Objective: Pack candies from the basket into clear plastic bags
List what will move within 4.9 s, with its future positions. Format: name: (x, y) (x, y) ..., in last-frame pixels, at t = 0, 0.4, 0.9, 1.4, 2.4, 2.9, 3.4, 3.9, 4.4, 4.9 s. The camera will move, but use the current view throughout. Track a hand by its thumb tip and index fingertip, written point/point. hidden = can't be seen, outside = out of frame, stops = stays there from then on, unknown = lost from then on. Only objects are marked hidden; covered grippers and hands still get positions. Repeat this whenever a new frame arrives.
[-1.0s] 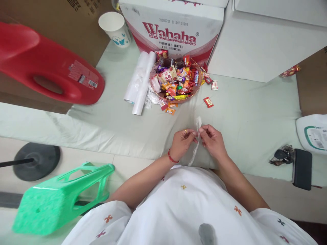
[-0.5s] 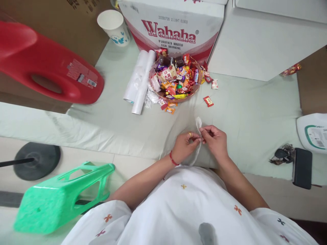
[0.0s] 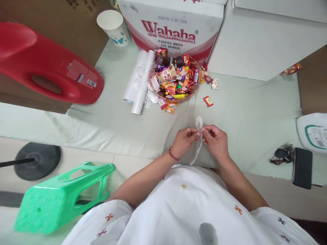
clear plastic bag: (198, 138) (201, 134) (204, 133) (206, 133) (200, 129) (200, 132) (194, 131) (196, 135) (196, 135) (193, 134)
left hand: (203, 133)/(200, 137) (202, 130)/(199, 134) (197, 125)/(195, 133) (204, 137)/(198, 141) (204, 137)/(196, 144) (204, 144)/(194, 148) (195, 123)/(193, 130) (195, 124)/(195, 133) (190, 122)/(194, 128) (190, 123)/(195, 127)
right hand: (201, 129)/(201, 133) (211, 123)/(207, 127) (205, 127)/(205, 130) (208, 125)/(208, 128) (204, 133)/(205, 134) (203, 132)/(202, 132) (200, 136)/(199, 135) (203, 130)/(201, 130) (208, 126)/(208, 129) (195, 134)/(194, 130)

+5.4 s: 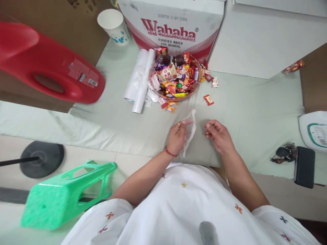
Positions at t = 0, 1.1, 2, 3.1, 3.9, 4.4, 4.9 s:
left hand: (186, 120)/(192, 125) (190, 121)/(187, 130) (184, 117)/(184, 128) unknown
right hand: (205, 124)/(205, 126) (206, 120)/(206, 125) (196, 130)/(197, 137) (190, 133)/(193, 134) (197, 130)/(199, 137) stops

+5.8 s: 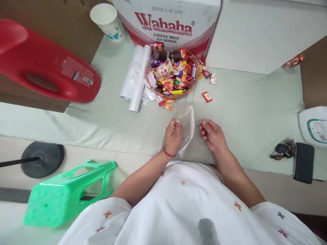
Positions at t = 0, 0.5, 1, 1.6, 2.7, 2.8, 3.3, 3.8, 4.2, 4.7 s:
clear plastic bag: (186, 129) (184, 127) (185, 126) (181, 123) (181, 127) (185, 128) (183, 129) (185, 128) (187, 131) (186, 129)
left hand: (181, 119)/(180, 128) (176, 118)/(177, 127) (175, 115)/(176, 124) (173, 110)/(175, 120) (170, 113)/(173, 122) (174, 114)/(176, 124) (175, 117)/(178, 126) (176, 117)/(179, 126) (175, 116)/(177, 126) (176, 118)/(180, 126)
right hand: (200, 121)/(200, 124) (199, 121)/(199, 126) (191, 132)/(192, 135) (191, 133)/(189, 131) (199, 128)/(200, 128) (195, 128)/(197, 128) (191, 128)/(193, 130) (189, 130)/(192, 132) (196, 127)/(198, 131) (194, 123)/(197, 127)

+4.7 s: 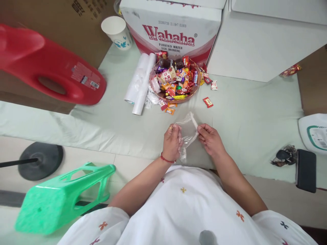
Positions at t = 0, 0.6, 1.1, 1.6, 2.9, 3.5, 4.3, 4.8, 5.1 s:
left hand: (178, 122)/(181, 130) (179, 124)/(190, 125) (175, 123)/(186, 124) (174, 121)/(184, 126) (177, 122)/(185, 131) (196, 150)/(194, 149) (188, 140)/(188, 146) (185, 123)/(183, 132) (189, 125)/(190, 134)
right hand: (196, 127)/(198, 132) (199, 121)/(201, 124) (204, 128)/(205, 127) (211, 126)/(213, 124) (195, 140)/(197, 144) (198, 137)/(200, 141) (207, 139)/(207, 140) (207, 144)/(206, 143) (207, 140)/(204, 141)

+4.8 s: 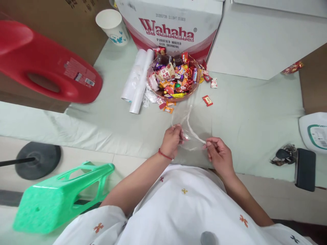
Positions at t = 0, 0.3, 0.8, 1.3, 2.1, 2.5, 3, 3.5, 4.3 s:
clear plastic bag: (190, 129) (191, 131) (187, 131) (186, 134) (185, 134) (184, 134) (183, 133) (184, 132) (186, 134)
left hand: (184, 122)/(182, 131) (188, 124)/(190, 133) (182, 124)/(190, 126) (180, 123)/(187, 127) (176, 122)/(183, 120) (172, 120)/(180, 118) (170, 119)/(179, 119) (171, 122)/(180, 120) (172, 124)/(182, 122)
right hand: (207, 143)/(205, 142) (206, 140)/(204, 141) (203, 132)/(201, 135) (195, 139)/(195, 138) (191, 141)/(191, 141) (194, 142)/(195, 142) (193, 144)/(195, 143) (191, 140)/(192, 144) (193, 137)/(193, 141)

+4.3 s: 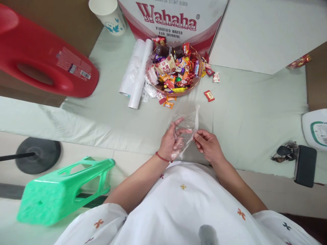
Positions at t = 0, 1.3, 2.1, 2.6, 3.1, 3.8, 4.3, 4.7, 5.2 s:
clear plastic bag: (186, 131) (190, 128) (187, 128) (186, 129) (184, 128) (187, 128) (191, 127) (195, 129) (198, 130)
left hand: (173, 120)/(182, 118) (178, 122)/(187, 121) (174, 118)/(182, 121) (172, 117)/(181, 120) (171, 117)/(181, 119) (176, 117)/(185, 118) (182, 115)/(188, 117) (184, 116)/(190, 117) (188, 118)/(192, 117)
right hand: (194, 134)/(194, 138) (192, 137)/(194, 136) (201, 131)/(199, 137) (194, 141)/(195, 144) (189, 142)/(188, 143) (191, 142)/(192, 138) (204, 136)/(205, 132) (210, 129)/(210, 132) (219, 123)/(214, 123)

